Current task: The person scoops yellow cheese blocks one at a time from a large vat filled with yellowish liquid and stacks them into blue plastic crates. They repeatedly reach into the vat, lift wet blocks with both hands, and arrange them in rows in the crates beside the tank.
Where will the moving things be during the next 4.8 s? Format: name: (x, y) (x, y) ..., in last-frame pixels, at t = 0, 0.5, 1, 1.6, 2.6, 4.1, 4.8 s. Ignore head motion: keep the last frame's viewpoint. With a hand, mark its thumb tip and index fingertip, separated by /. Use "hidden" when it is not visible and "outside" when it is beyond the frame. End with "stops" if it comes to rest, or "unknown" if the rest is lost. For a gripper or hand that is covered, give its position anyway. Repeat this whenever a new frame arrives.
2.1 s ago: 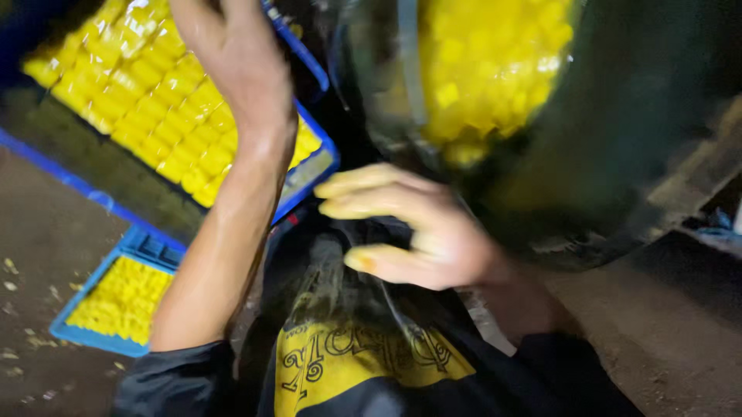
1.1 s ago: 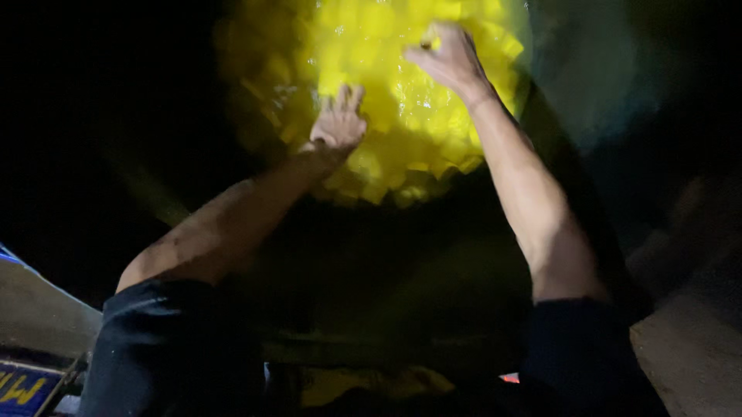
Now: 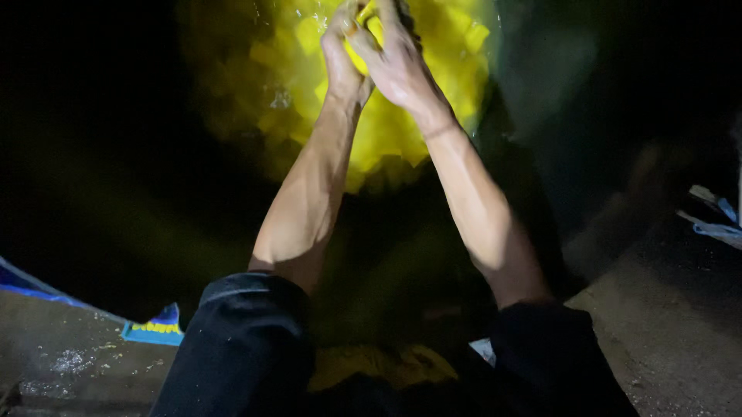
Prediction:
stack of yellow cheese blocks: (364, 37) hidden hidden (230, 276) hidden hidden hidden
stack of yellow cheese blocks: hidden hidden (276, 204) (214, 262) hidden hidden hidden
stack of yellow cheese blocks: hidden hidden hidden hidden hidden (321, 18) (357, 30)
right hand: (351, 18)/outside (333, 97)/(332, 68) (280, 220)/(250, 176) (205, 312)/(176, 272) (213, 360)/(182, 330) outside (344, 29)/outside

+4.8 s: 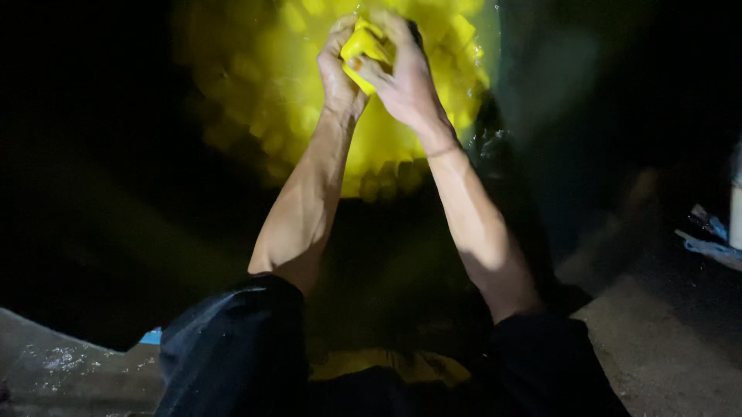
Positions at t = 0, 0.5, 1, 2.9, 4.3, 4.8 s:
stack of yellow cheese blocks: (365, 53) (221, 121) (13, 219) hidden hidden hidden
stack of yellow cheese blocks: hidden hidden hidden hidden (337, 92) (361, 59)
right hand: (353, 52)/(374, 7) (375, 107)/(372, 82) (176, 365)/(133, 293) (479, 110)/(477, 75) (347, 47)/(343, 23) (342, 65)/(357, 30)

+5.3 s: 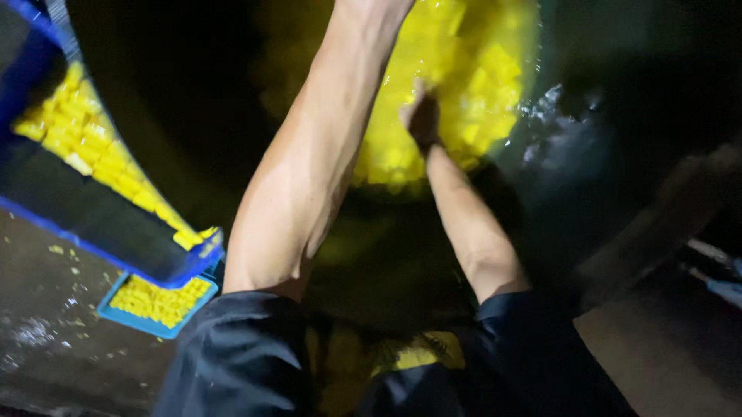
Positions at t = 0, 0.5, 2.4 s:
right hand: (389, 86)/(411, 49) (246, 218)/(220, 163) (437, 145)/(441, 125)

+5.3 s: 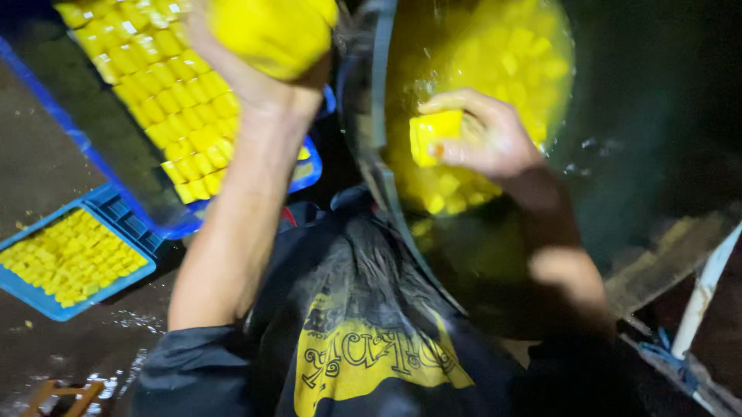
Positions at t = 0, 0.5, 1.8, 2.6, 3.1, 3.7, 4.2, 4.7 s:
stack of yellow cheese blocks: (272, 31) (273, 174) hidden hidden hidden hidden hidden hidden
stack of yellow cheese blocks: (436, 137) (274, 162) hidden hidden hidden hidden hidden hidden
stack of yellow cheese blocks: hidden hidden hidden hidden (453, 97) (492, 82) (400, 56) (219, 6)
left hand: (216, 5)/outside (247, 127)/(291, 110) (532, 159)/(554, 138) (419, 140)/(420, 138) (460, 105)/(467, 97) (489, 51)/(502, 54) unknown
right hand: (430, 153)/(421, 112) (253, 202)/(228, 129) (486, 141)/(490, 128) (488, 104)/(498, 105) (490, 56)/(500, 55) (490, 80)/(498, 72) (418, 148)/(414, 137) (371, 201)/(372, 109)

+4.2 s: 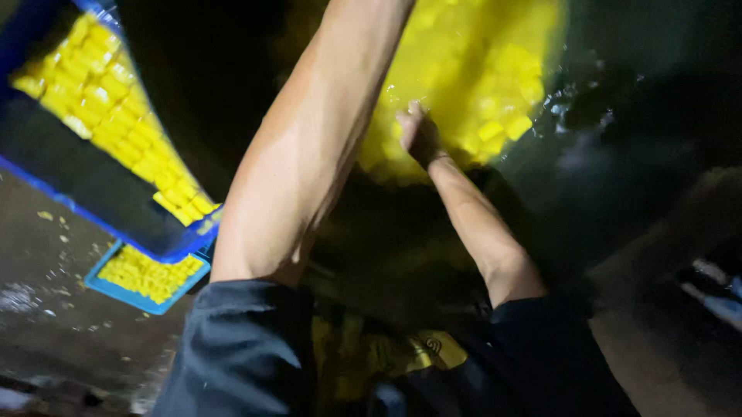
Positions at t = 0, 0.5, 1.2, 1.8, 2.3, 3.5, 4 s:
stack of yellow cheese blocks: (318, 40) (108, 68) (201, 149) (220, 163) hidden hidden hidden
stack of yellow cheese blocks: hidden (248, 191) (195, 137) (205, 162) hidden hidden hidden
right hand: (393, 116)/(387, 105) (236, 244)/(217, 156) (163, 145)/(173, 138) (167, 146)/(179, 126) (453, 161)/(454, 135) (499, 45)/(488, 10) (460, 72)/(469, 55)

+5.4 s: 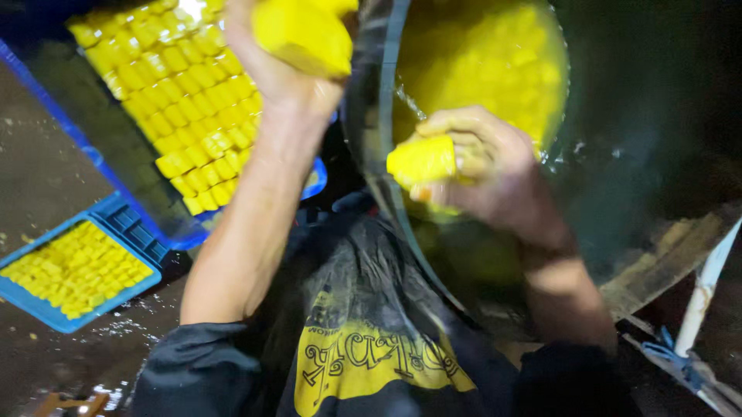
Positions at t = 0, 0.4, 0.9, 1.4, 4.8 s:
stack of yellow cheese blocks: (304, 35) (303, 188) (230, 128) hidden hidden
stack of yellow cheese blocks: (423, 161) (286, 169) hidden hidden hidden
left hand: (257, 0)/outside (263, 127)/(295, 109) (172, 99)/(209, 95) (216, 46)/(208, 49) outside
right hand: (415, 192)/(415, 136) (261, 217)/(241, 135) (209, 109)/(238, 69) (254, 152)/(256, 110) (317, 211)/(320, 114)

